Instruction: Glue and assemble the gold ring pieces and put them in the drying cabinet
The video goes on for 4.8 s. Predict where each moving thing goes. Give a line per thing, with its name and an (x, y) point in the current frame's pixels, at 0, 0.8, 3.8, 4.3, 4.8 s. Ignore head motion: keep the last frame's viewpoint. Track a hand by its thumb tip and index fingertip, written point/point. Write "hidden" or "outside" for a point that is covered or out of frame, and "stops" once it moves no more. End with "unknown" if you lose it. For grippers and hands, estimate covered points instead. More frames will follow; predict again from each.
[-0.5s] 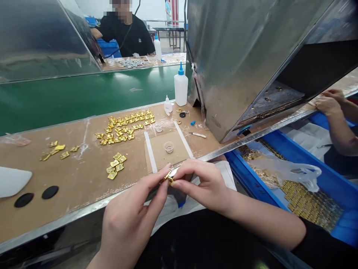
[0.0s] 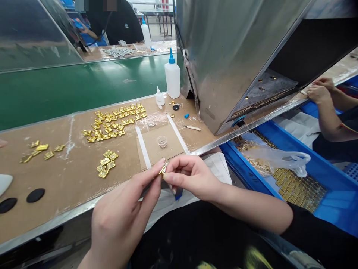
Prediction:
gold ring with square top: (163, 170) (150, 178) hidden hidden (164, 187)
left hand: (159, 184)/(163, 167) (155, 175)/(153, 171) unknown
right hand: (162, 183)/(167, 179) (161, 186)/(163, 171) unknown

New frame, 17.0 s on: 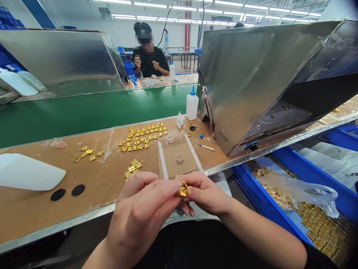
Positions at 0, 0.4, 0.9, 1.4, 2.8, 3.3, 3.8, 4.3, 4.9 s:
gold ring with square top: (183, 189) (191, 183) (188, 195) (188, 194) (188, 198) (187, 198) stops
left hand: (174, 191)/(180, 186) (175, 191)/(180, 190) (181, 196)/(188, 192) (179, 203)/(185, 195) (180, 202)/(188, 201) (179, 199)/(187, 201) (176, 198)/(184, 199) stops
right hand: (186, 192)/(178, 200) (189, 196)/(183, 176) (191, 196)/(182, 184) (194, 198)/(192, 192) (190, 204)/(190, 209) (189, 202)/(189, 208) (187, 202)/(187, 208) (187, 204)/(186, 208) (186, 201)/(186, 207)

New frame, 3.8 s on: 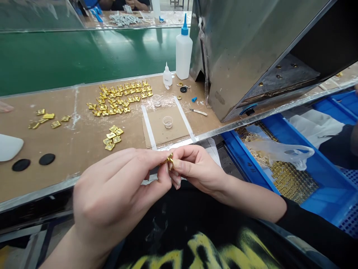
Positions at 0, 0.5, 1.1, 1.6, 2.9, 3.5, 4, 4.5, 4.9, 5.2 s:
left hand: (158, 161)/(168, 162) (159, 163)/(170, 163) (159, 163)/(169, 162) (158, 163)/(169, 164) (158, 163)/(168, 163) (163, 163)/(173, 163) (155, 168)/(168, 163) (160, 164)/(175, 160) stops

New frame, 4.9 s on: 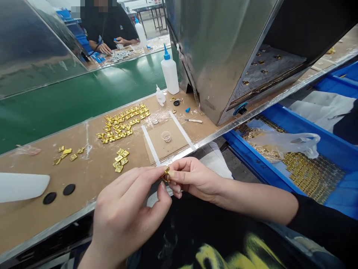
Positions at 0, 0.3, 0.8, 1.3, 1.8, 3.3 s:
gold ring with square top: (166, 176) (166, 176) (167, 176) (167, 176) (167, 174) (128, 168)
left hand: (158, 181)/(168, 175) (157, 181)/(167, 175) (158, 180)/(168, 175) (159, 179)/(169, 175) (161, 180)/(171, 174) (133, 163)/(139, 163)
right hand: (167, 175)/(170, 180) (167, 175)/(169, 181) (167, 175)/(169, 181) (168, 175)/(170, 181) (170, 174)/(170, 180) (171, 163)/(176, 172)

